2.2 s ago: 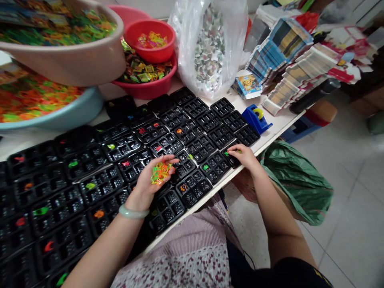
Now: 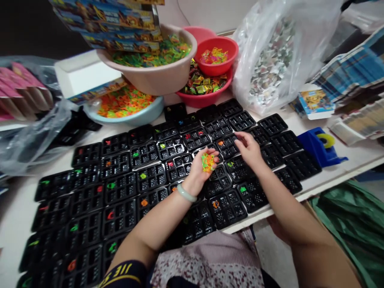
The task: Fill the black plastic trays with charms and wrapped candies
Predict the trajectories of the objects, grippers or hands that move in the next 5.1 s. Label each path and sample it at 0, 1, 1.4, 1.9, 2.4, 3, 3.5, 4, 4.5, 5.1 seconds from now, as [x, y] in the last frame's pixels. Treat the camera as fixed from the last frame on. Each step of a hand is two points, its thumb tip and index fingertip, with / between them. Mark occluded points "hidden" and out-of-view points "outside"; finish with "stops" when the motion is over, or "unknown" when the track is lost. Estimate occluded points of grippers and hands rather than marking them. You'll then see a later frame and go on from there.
handful of orange, yellow and green ring charms: [208, 162] [188, 150] [181, 156] [180, 157] [182, 158] [178, 160] [179, 160] [176, 160] [176, 162] [174, 163]
left hand: [208, 147]/[213, 150] [185, 135]/[189, 138] [178, 142]/[182, 145] [179, 142]/[183, 145] [180, 143]/[184, 146] [177, 146]/[181, 149] [178, 146]/[182, 149] [176, 146]/[179, 149] [175, 147]/[179, 150] [173, 148]/[177, 152]
right hand: [235, 142]/[233, 136] [216, 134]/[214, 135] [207, 125]/[204, 125] [211, 118]/[210, 121] [207, 115]/[205, 115] [202, 112]/[197, 112] [209, 111]/[207, 109] [225, 104]/[224, 104] [192, 119]/[193, 118] [193, 120]/[194, 119]

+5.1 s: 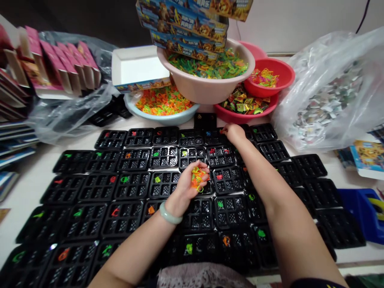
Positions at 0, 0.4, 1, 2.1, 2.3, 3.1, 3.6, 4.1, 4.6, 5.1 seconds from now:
handful of orange, yellow and green ring charms: [197, 178] [198, 178] [198, 179] [202, 174] [200, 174] [203, 178] [204, 179] [209, 181] [209, 181] [220, 185]
green ring charm: hidden hidden hidden hidden hidden hidden [248, 139] [265, 146] stops
left hand: [201, 161]/[204, 167] [200, 161]/[204, 166] [200, 161]/[204, 167] [205, 158]/[208, 163] [204, 158]/[206, 163] [206, 162]/[208, 166] [208, 163]/[210, 167] [214, 165]/[217, 170] [213, 165]/[216, 170] [226, 170]/[230, 175]
right hand: [223, 132]/[223, 132] [225, 131]/[224, 131] [228, 130]/[226, 130] [237, 129]/[235, 129] [238, 129]/[236, 128] [238, 148]/[238, 148] [252, 141]/[252, 140] [268, 145]/[267, 145] [239, 146]/[237, 145] [317, 179]/[326, 174]

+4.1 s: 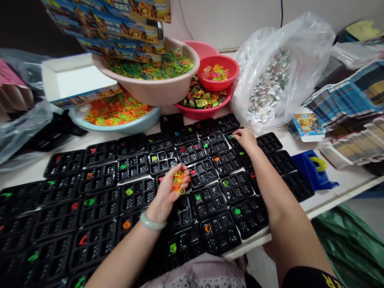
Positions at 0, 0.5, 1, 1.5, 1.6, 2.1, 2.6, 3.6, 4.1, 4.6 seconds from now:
handful of orange, yellow and green ring charms: [179, 182] [179, 181] [190, 183] [212, 192] [214, 192] [221, 194] [218, 194] [193, 178] hidden hidden
orange ring charm: hidden hidden hidden hidden [312, 188] [296, 180] [288, 185] stops
left hand: [182, 165]/[185, 169] [181, 165]/[184, 169] [194, 167]/[197, 171] [216, 176]/[220, 181] [218, 177]/[223, 181] [224, 178]/[230, 182] [222, 177]/[226, 181] [195, 163]/[198, 166] unknown
right hand: [232, 136]/[232, 135] [207, 142]/[205, 141] [271, 155]/[277, 149] [309, 186]/[310, 181] [311, 187]/[311, 183] [295, 179]/[289, 177] [285, 151]/[281, 146] [266, 131]/[264, 128] [260, 149]/[260, 147] [255, 165]/[252, 162]

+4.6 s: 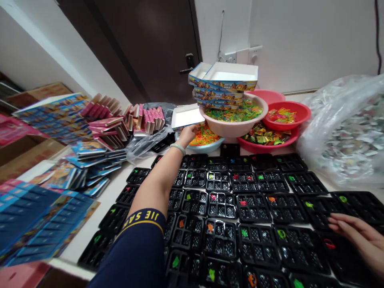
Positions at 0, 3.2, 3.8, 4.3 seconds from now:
handful of green and yellow stick charms: hidden [246, 100] [250, 194] [252, 197]
green stick charm: hidden hidden [259, 186] [273, 196]
left hand: [196, 134]/[200, 131] [249, 105]/[244, 100] [260, 194]/[256, 188] [263, 196]/[258, 189]
right hand: [336, 222]/[332, 217] [283, 210]/[276, 208] [261, 187]/[259, 184] [274, 193]/[274, 192]

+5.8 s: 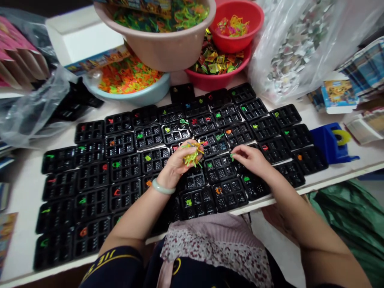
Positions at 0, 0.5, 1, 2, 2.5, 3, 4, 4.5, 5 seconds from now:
handful of green and yellow stick charms: [193, 156] [200, 162] [206, 171] [184, 145] [181, 142] [171, 140] [148, 147] [156, 149] [167, 147]
green stick charm: [232, 156] [225, 162] stops
left hand: [196, 150]/[195, 145] [204, 159]/[203, 153] [212, 167]/[211, 161] [186, 136]/[186, 134] [182, 132]/[183, 131] [175, 131]/[176, 129] [152, 136]/[154, 134] [161, 139]/[164, 137] [173, 140]/[175, 135]
right hand: [233, 155]/[231, 154] [227, 158]/[225, 159] [219, 162]/[216, 161] [191, 137]/[190, 131] [192, 119]/[194, 120] [176, 121]/[174, 118] [180, 112]/[179, 113] [175, 127]/[173, 127] [167, 130]/[168, 133]

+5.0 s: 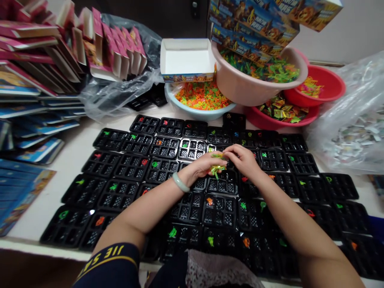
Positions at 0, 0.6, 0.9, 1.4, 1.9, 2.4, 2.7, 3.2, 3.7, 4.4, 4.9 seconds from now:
handful of green and yellow stick charms: [217, 167] [207, 166] [212, 185] [220, 200] [213, 201] [217, 227] [213, 229] [214, 245] [204, 232] [207, 229] [206, 222]
left hand: [227, 165]/[227, 159] [216, 159]/[217, 156] [224, 183]/[226, 178] [231, 201]/[232, 195] [225, 196]/[227, 190] [231, 225]/[232, 220] [227, 226]/[229, 218] [227, 242]/[227, 232] [215, 227]/[221, 220] [215, 222]/[221, 216] [215, 215]/[221, 210]
right hand: [226, 153]/[223, 155] [229, 132]/[226, 129] [221, 175]/[215, 171] [235, 186]/[232, 180] [239, 176]/[237, 173] [230, 216]/[227, 212] [241, 204]/[240, 200] [227, 235]/[222, 229] [240, 224]/[240, 223] [267, 207]/[264, 203] [266, 190]/[263, 187]

